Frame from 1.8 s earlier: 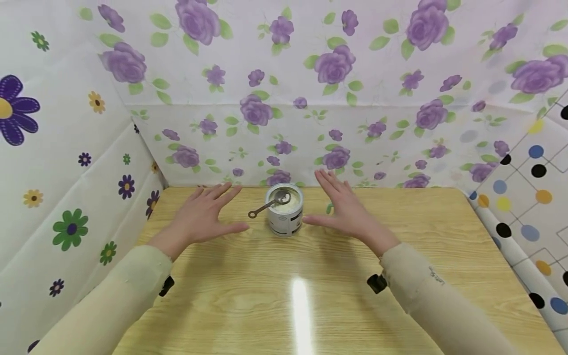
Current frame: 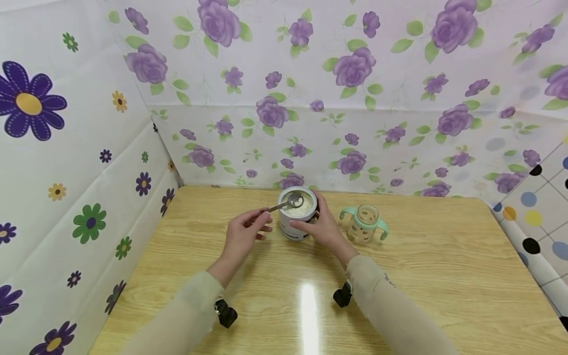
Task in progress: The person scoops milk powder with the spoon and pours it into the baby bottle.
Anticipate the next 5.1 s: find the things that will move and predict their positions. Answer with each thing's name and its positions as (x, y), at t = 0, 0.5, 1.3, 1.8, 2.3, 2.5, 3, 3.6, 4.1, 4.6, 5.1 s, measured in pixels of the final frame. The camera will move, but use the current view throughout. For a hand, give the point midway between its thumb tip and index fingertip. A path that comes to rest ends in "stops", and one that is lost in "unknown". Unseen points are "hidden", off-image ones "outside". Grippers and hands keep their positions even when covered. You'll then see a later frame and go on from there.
metal spoon: (283, 205) (283, 199) (286, 194) (286, 192) (286, 191) (286, 193) (282, 198) (283, 204) (282, 203) (282, 199) (283, 196)
left hand: (267, 210) (259, 195) (265, 183) (268, 176) (271, 174) (272, 177) (270, 183) (271, 189) (269, 189) (266, 187) (265, 185)

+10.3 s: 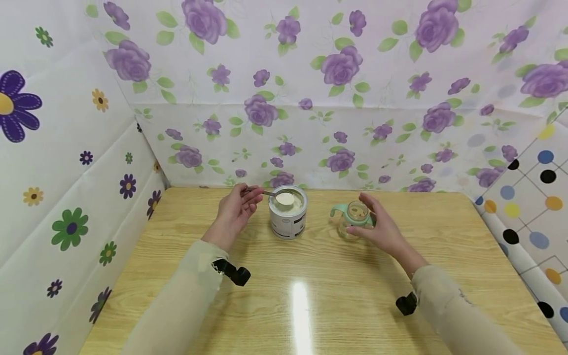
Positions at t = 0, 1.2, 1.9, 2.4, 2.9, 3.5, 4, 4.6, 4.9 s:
metal spoon: (269, 193) (271, 193) (313, 187) (336, 193) (342, 196) (347, 201) stops
left hand: (249, 185) (251, 185) (291, 176) (315, 181) (323, 182) (339, 186) stops

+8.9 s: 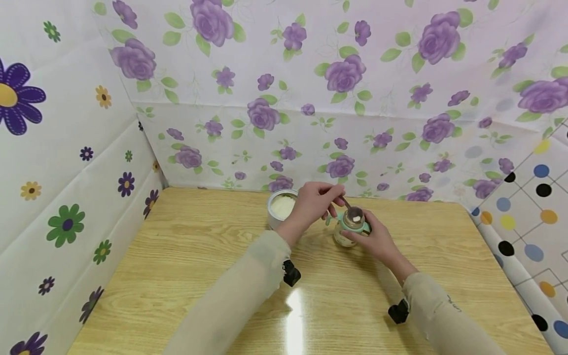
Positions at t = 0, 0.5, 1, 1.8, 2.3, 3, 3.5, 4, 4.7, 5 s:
metal spoon: (347, 204) (334, 198) (300, 185) (271, 192) (270, 194) (273, 195) (274, 195) (277, 200) (282, 197) (282, 197)
left hand: (340, 192) (316, 183) (280, 172) (256, 178) (257, 181) (259, 183) (264, 187) (266, 193) (272, 181) (271, 180)
right hand: (343, 219) (343, 219) (343, 219) (348, 203) (307, 198) (291, 206) stops

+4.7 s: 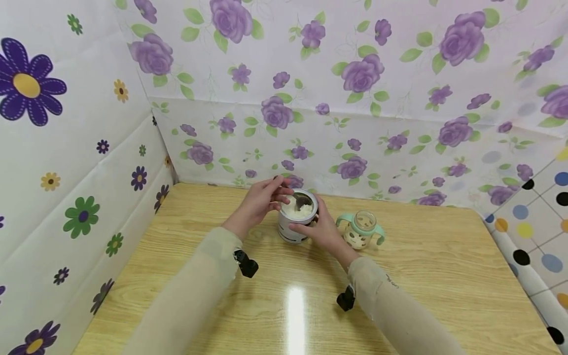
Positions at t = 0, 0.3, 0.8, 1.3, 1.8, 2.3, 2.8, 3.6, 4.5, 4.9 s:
metal spoon: (294, 196) (293, 197) (292, 199) (290, 203) (291, 199) (291, 203) (286, 203) (285, 199) stops
left hand: (284, 180) (282, 179) (283, 185) (282, 188) (284, 185) (285, 191) (275, 188) (267, 187) (263, 188) (263, 189)

